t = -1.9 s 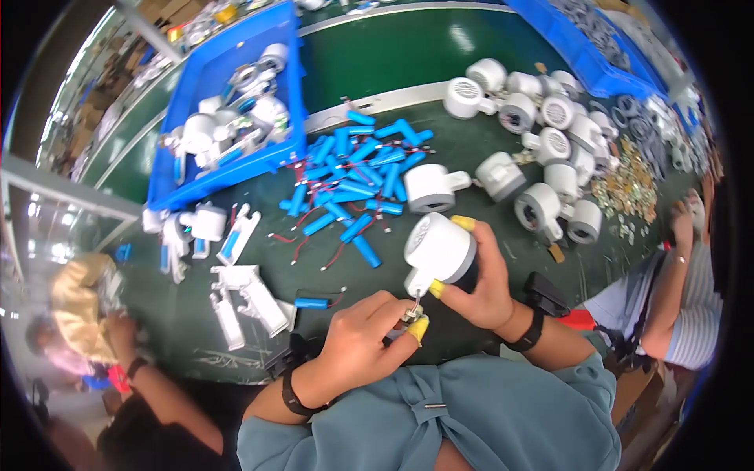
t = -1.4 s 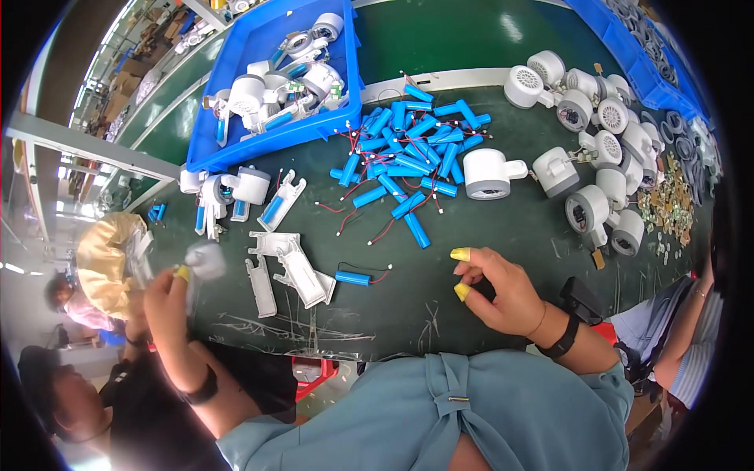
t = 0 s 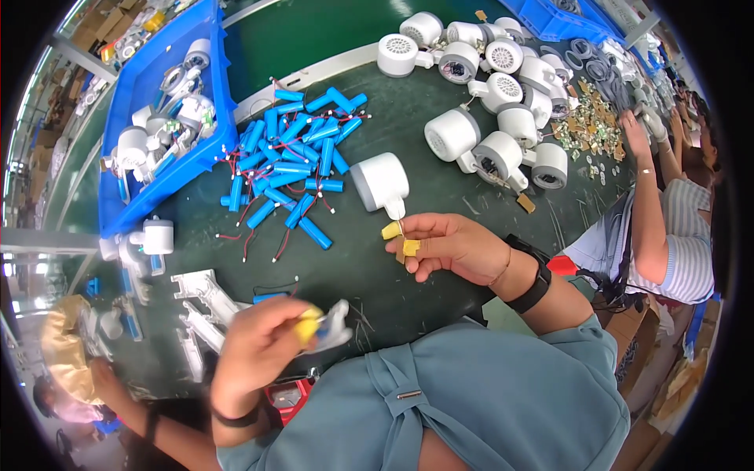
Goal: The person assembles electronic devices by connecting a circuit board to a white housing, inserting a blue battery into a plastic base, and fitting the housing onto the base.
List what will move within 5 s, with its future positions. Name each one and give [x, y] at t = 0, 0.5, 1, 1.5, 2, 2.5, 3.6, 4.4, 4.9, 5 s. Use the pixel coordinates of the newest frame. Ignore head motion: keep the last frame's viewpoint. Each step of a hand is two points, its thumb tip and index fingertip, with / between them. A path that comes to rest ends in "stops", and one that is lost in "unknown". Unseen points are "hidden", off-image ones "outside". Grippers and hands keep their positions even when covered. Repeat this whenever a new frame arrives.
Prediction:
white fan housing with circuit board: [379, 183] [386, 199] [386, 203] [386, 206] [384, 205] [384, 205] [400, 226] [106, 282] stops
white plastic base with battery: [329, 327] [362, 264] [364, 262] [364, 264] [366, 264] [328, 278] [328, 278] [92, 299] hidden hidden
left hand: [297, 324]/[304, 312] [358, 294]/[365, 276] [361, 297]/[365, 283] [371, 298]/[370, 285] [373, 295]/[374, 282] [371, 293]/[363, 268] [379, 314]/[379, 289] [102, 304]/[95, 301] [260, 307]/[248, 283] [289, 303]/[284, 280]
right hand: [413, 243]/[391, 236] [398, 272]/[381, 277] [393, 285]/[382, 293] [394, 286]/[387, 286] [394, 281]/[387, 282] [422, 237]/[413, 187] [407, 258]/[407, 195] [393, 297]/[369, 271] [373, 294]/[354, 269] [372, 281]/[358, 257]

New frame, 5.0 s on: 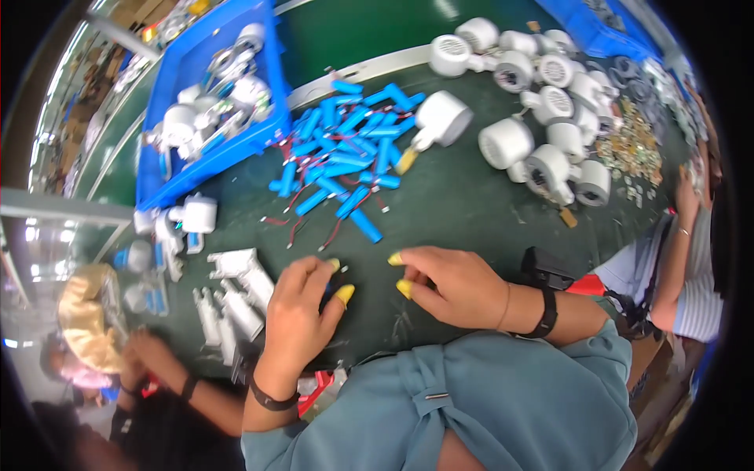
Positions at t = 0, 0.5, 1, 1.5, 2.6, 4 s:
white fan housing with circuit board: [443, 119] [443, 120] [438, 186] [436, 207] [432, 204] [436, 192]
blue battery with wire: [329, 291] [336, 281] [344, 271] [361, 265] [381, 250] [376, 256]
left hand: [331, 291]/[328, 267] [347, 289]/[356, 274] [383, 286]/[391, 272] [399, 289]/[408, 279] [411, 296]/[414, 268] [384, 301]/[377, 266]
right hand: [417, 277]/[406, 252] [395, 166]/[399, 177] [444, 261]/[432, 266] [432, 288]/[422, 290] [435, 287]/[422, 281] [440, 260]/[447, 212]

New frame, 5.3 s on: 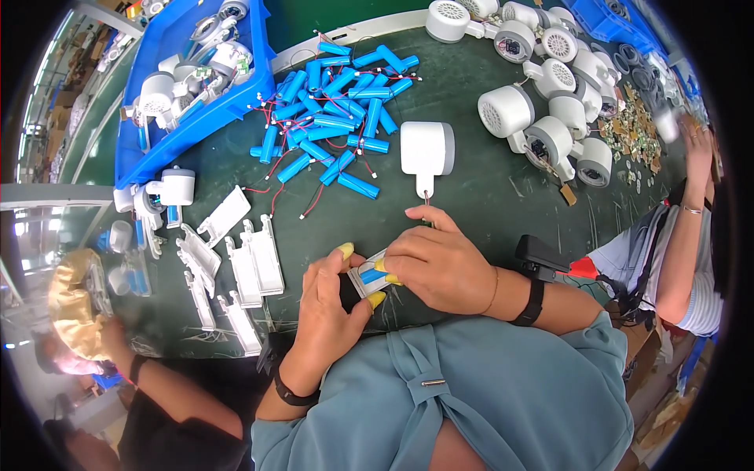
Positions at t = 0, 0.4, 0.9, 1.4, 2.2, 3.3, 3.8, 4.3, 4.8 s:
white fan housing with circuit board: [426, 150] [426, 150] [418, 182] [106, 252] [125, 228] stops
white fan housing with circuit board: [505, 112] [505, 112] [505, 112] [505, 112] [505, 122] [466, 185] [465, 186] stops
blue battery with wire: [372, 276] [376, 275] [365, 275] [110, 293] hidden hidden hidden hidden hidden
blue battery with wire: [337, 167] [337, 167] [337, 167] [337, 167] [337, 167] [370, 220] hidden hidden hidden
white plastic base: [368, 278] [371, 279] [381, 266] [111, 297] hidden hidden hidden hidden hidden
left hand: [360, 298]/[348, 249] [371, 295]/[351, 239] [378, 230]/[363, 183] [92, 271]/[99, 270] [293, 237]/[295, 210] [390, 266]/[400, 247] [396, 270]/[409, 252] [395, 271]/[404, 262] [410, 284]/[415, 254]
right hand: [400, 273]/[393, 270] [406, 267]/[390, 263] [525, 163]/[537, 138] [532, 179]/[537, 156] [518, 201]/[512, 185] [433, 258]/[423, 270] [433, 262]/[420, 268] [429, 269]/[418, 272] [427, 265]/[422, 258]

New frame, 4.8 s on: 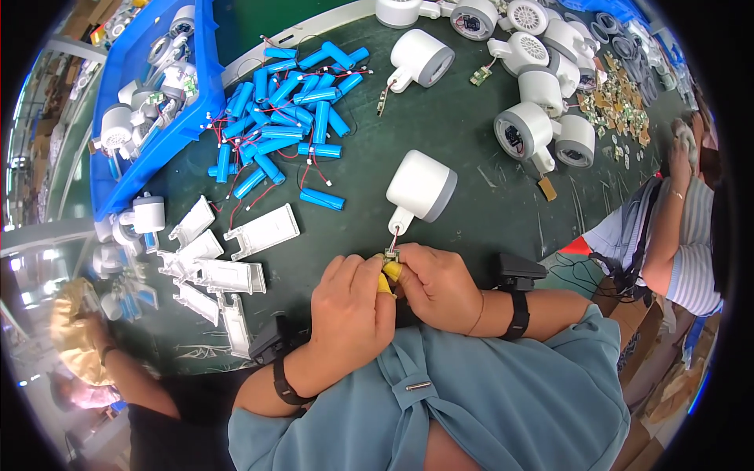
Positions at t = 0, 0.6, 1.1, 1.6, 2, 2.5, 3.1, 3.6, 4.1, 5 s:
white fan housing with circuit board: [422, 186] [419, 180] [409, 180] [424, 180] [424, 180] [436, 146] [425, 166] [422, 170] [418, 180] [109, 298]
blue battery with wire: hidden hidden hidden [358, 302] [349, 294] [369, 254] [334, 294] [336, 290] [209, 304] [135, 307]
white plastic base: [264, 232] [264, 232] [264, 232] [264, 232] [262, 221] [308, 241] [332, 288] [343, 281] [216, 297] [134, 303]
left hand: [379, 290]/[381, 259] [379, 268]/[380, 249] [373, 264]/[374, 247] [279, 266]/[258, 231] [306, 259]/[296, 215] [331, 279]/[287, 256] [334, 307]/[302, 274] [334, 307]/[306, 265] [387, 253]/[384, 228] [111, 304]/[106, 301]
right hand: [397, 267]/[391, 261] [389, 272]/[399, 261] [378, 272]/[389, 261] [403, 293]/[406, 273] [378, 301]/[359, 284] [404, 254]/[387, 239] [362, 289]/[346, 280] [379, 303]/[361, 297] [441, 232]/[437, 222] [425, 223]/[420, 219]

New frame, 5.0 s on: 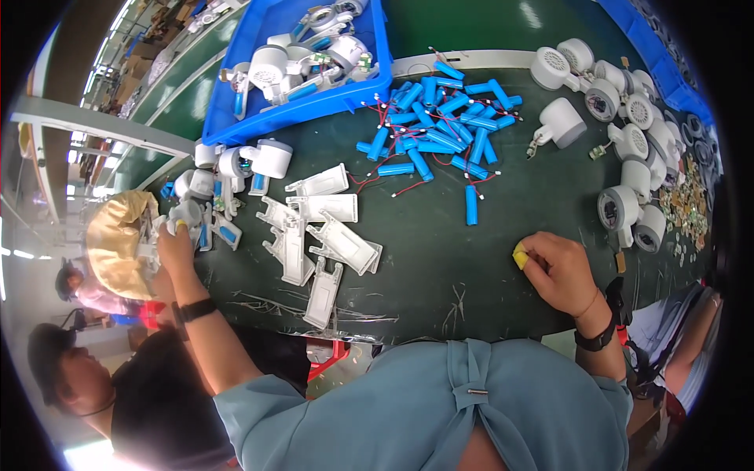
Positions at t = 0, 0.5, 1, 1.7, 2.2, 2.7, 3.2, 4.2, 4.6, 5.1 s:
white fan housing with circuit board: [185, 217] [202, 217] [202, 217] hidden hidden hidden hidden hidden hidden hidden
white fan housing with circuit board: [562, 122] [562, 122] [564, 126] [539, 195] stops
blue battery with wire: [471, 205] [473, 201] [465, 230] hidden hidden hidden hidden hidden [444, 261] [443, 263]
left hand: [180, 224]/[174, 219] [380, 280]/[377, 257] [415, 268]/[426, 237] [474, 262]/[489, 245] [479, 276]/[491, 259] [486, 274]/[495, 260] [486, 268]/[490, 257] [475, 263]/[486, 245] [468, 259]/[477, 243] [460, 270]/[473, 235]
right hand: [528, 259]/[526, 255] [486, 236]/[467, 220] [522, 154]/[522, 165] [517, 267]/[506, 263] [513, 276]/[499, 269] [510, 274]/[498, 266] [508, 274]/[507, 269] [517, 271]/[526, 244] [519, 255]/[524, 241] [519, 269]/[521, 255]

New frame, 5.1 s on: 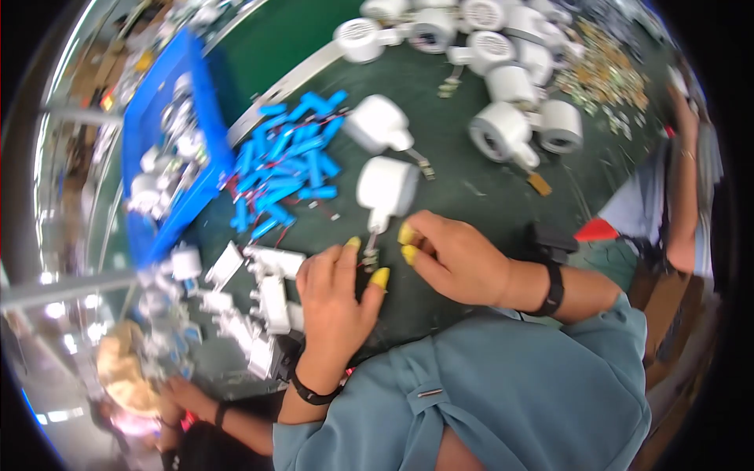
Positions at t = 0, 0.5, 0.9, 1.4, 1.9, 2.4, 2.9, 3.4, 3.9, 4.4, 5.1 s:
white fan housing with circuit board: [388, 186] [388, 186] [386, 189] [421, 228] [402, 210] [370, 224] [374, 219] [360, 227] [365, 221] [176, 332] [148, 344]
blue battery with wire: [340, 288] [340, 290] [354, 301] [450, 291] [436, 231] [382, 303] [358, 312] [353, 311] [253, 340] [182, 354] hidden
white plastic base: [273, 301] [273, 296] [269, 308] [263, 308] [252, 293] [363, 300] [355, 311] [367, 297] [334, 316] [181, 360] hidden
left hand: [362, 284]/[352, 250] [285, 318]/[254, 300] [278, 328]/[245, 312] [275, 332]/[245, 313] [255, 330]/[236, 312] [368, 327]/[325, 292] [368, 326]/[315, 288] [369, 306]/[338, 276] [407, 293]/[391, 271] [140, 348]/[148, 337] [242, 297]/[226, 275]
right hand: [415, 257]/[408, 243] [386, 271]/[363, 256] [388, 294]/[364, 279] [469, 285]/[446, 273] [458, 247]/[440, 229] [421, 289]/[391, 280] [394, 305]/[371, 298] [413, 185]/[386, 171] [384, 173]/[355, 175] [407, 161]/[380, 167] [390, 186]/[374, 180]

